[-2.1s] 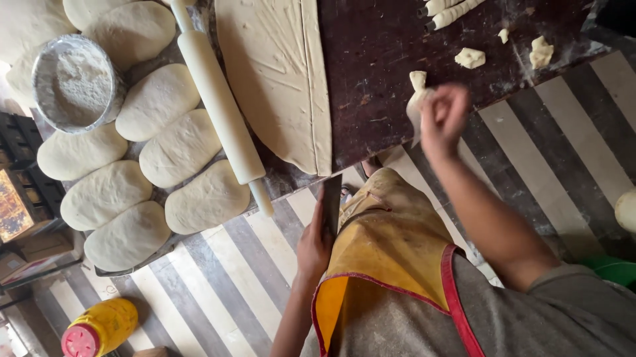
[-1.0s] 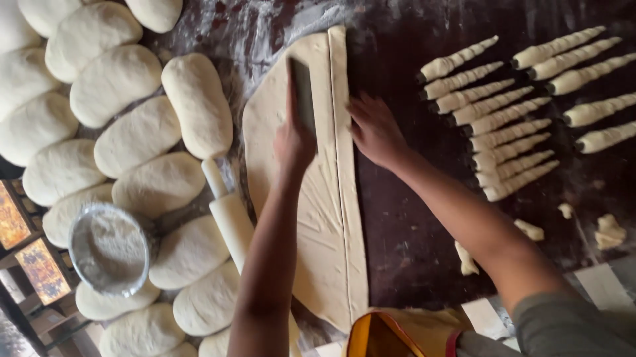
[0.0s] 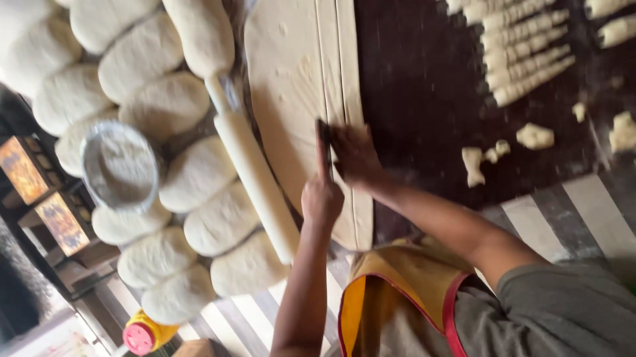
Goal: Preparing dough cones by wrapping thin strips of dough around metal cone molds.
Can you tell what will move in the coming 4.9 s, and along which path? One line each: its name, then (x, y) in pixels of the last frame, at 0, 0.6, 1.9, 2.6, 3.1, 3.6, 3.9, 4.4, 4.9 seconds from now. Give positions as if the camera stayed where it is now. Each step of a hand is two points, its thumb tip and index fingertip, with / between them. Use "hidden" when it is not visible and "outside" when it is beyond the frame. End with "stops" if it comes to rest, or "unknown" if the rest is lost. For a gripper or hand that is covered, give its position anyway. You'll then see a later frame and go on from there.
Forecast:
metal dough scraper: (324, 144) (335, 243) outside (307, 148) (299, 255) (227, 234) (219, 246) (206, 266) (206, 266)
metal cone mold: hidden hidden hidden hidden hidden hidden hidden outside (309, 168)
left hand: (329, 185)/(315, 146) (343, 269)/(327, 237) (297, 20)/outside (315, 186)/(294, 151) (296, 270)/(271, 254) (276, 230)/(254, 227) (350, 209)/(341, 199) (389, 205)/(386, 195) (341, 177)/(344, 168)
right hand: (335, 158)/(331, 130) (344, 227)/(335, 200) (302, 7)/outside (319, 176)/(315, 147) (357, 217)/(351, 195) (485, 173)/(498, 152) outside outside (375, 138)/(371, 135)

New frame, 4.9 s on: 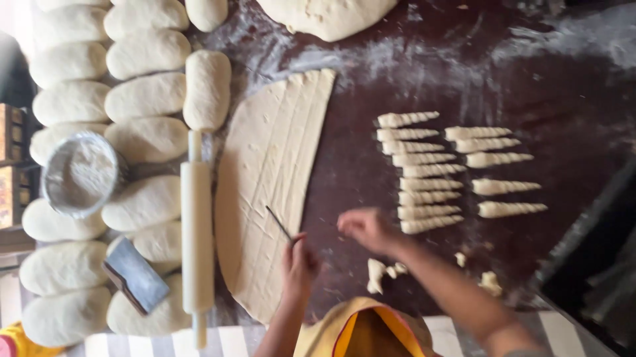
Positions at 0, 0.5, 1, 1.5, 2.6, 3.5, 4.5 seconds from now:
metal cone mold: (281, 225) (273, 257) (275, 234) (314, 269) (320, 275) (307, 279) (316, 275)
long dough strip: (303, 174) (328, 175) (326, 244) (334, 237) (326, 236) (328, 227) (327, 222)
left hand: (304, 245)/(310, 238) (277, 277)/(282, 265) (280, 254)/(285, 247) (316, 291)/(314, 286) (296, 287)/(304, 271) (291, 287)/(305, 278) (300, 283)/(300, 279)
right hand: (344, 225)/(342, 221) (353, 68)/(358, 68) (327, 251)/(319, 242) (308, 303)/(322, 259) (339, 264)/(337, 252) (337, 264)/(328, 257) (324, 271)/(320, 259)

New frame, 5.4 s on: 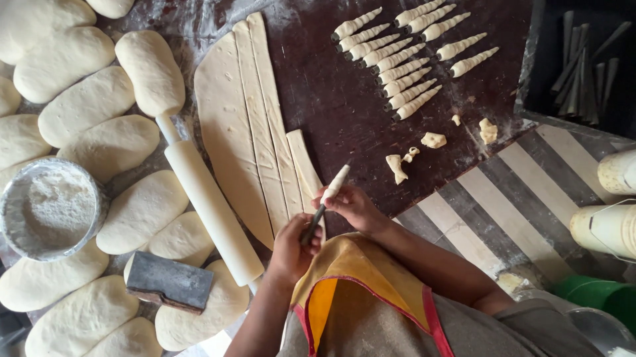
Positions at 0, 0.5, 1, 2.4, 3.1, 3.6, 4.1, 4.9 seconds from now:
metal cone mold: (325, 202) (332, 189) (337, 183) (332, 170) (330, 154) (340, 176) (336, 177) (330, 178)
long dough strip: (304, 169) (305, 164) (305, 164) (303, 161) (311, 190) (315, 199) (308, 184) (305, 184)
left hand: (307, 218)/(309, 217) (297, 214)/(301, 209) (297, 209)/(301, 208) (290, 195)/(291, 193) (275, 200)/(277, 196) (305, 207)/(302, 203) (303, 211)/(302, 212) (306, 214)/(306, 214)
right hand: (327, 201)/(318, 196) (323, 200)/(315, 192) (319, 203)/(311, 192) (307, 195)/(299, 181) (310, 202)/(310, 199) (317, 210)/(311, 203) (321, 209)/(311, 193) (322, 213)/(311, 201)

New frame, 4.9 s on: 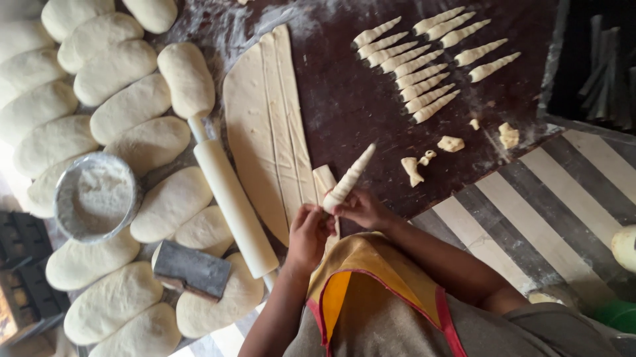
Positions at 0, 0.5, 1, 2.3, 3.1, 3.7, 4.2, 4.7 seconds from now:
metal cone mold: (349, 179) (324, 207) (292, 180) (455, 106) (455, 106) hidden hidden hidden
metal cone mold: hidden hidden hidden (607, 121) (264, 238) (259, 239) (305, 207) (295, 199)
long dough strip: (325, 185) (318, 181) (318, 196) (280, 206) (280, 206) (320, 201) (314, 197) (325, 215)
left hand: (319, 209)/(319, 209) (337, 206)/(319, 188) (310, 186)/(303, 185) (476, 126)/(483, 106) (291, 234)/(287, 226) (279, 253)/(277, 244) (312, 232)/(304, 227) (295, 221)/(296, 213)
right hand: (334, 209)/(325, 197) (325, 230)/(324, 220) (329, 218)/(323, 207) (582, 147)/(598, 132) (318, 198)/(315, 195) (320, 189)/(321, 187) (315, 234)/(310, 201) (314, 230)/(312, 228)

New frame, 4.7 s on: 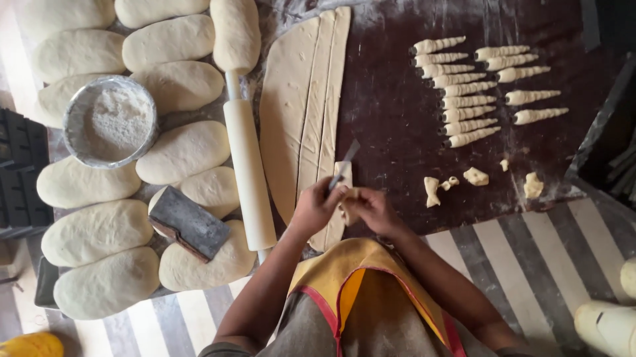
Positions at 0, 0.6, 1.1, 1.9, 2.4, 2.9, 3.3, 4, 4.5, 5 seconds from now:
metal cone mold: (343, 169) (343, 190) (340, 215) (355, 200) (361, 195) (368, 192) (365, 192) (372, 190) (372, 184) (372, 178)
long dough strip: (345, 198) (345, 189) (347, 184) (348, 185) (346, 183) (348, 182) (345, 182) (343, 183) (344, 188) (342, 200)
left hand: (337, 189)/(338, 182) (325, 206)/(327, 193) (329, 217)/(339, 217) (337, 218)/(341, 215) (337, 215)/(338, 211) (341, 214)/(340, 211) (335, 211)/(335, 213) (328, 195)/(339, 195) (329, 194)/(337, 198) (325, 188)/(332, 190)
right hand: (347, 204)/(344, 202) (355, 190)/(348, 181) (360, 184)/(352, 175) (366, 188)/(356, 181) (362, 194)/(353, 182) (363, 203)/(352, 188) (361, 202)/(351, 191) (356, 200)/(351, 184) (354, 199)/(347, 183) (349, 194)/(344, 177)

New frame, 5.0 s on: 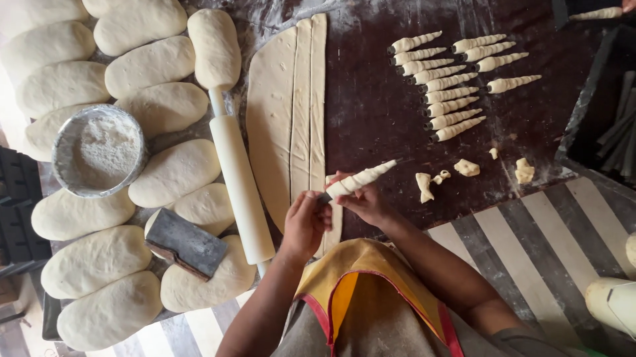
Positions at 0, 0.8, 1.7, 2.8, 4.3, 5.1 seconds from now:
metal cone mold: (359, 180) (362, 180) (356, 172) (318, 170) (427, 159) (427, 159)
metal cone mold: hidden hidden hidden hidden (615, 117) (367, 166)
long dough strip: (335, 203) (336, 212) (334, 212) (317, 206) (297, 215) (297, 215)
left hand: (313, 194)/(320, 195) (317, 197)/(319, 197) (323, 202)/(321, 199) (326, 182)/(318, 175) (425, 198)/(420, 186) (374, 180)/(377, 174)
right hand: (337, 198)/(331, 181) (336, 202)/(328, 184) (334, 205)/(326, 187) (329, 216)/(327, 194) (574, 142)/(592, 129) (387, 200)/(384, 182)

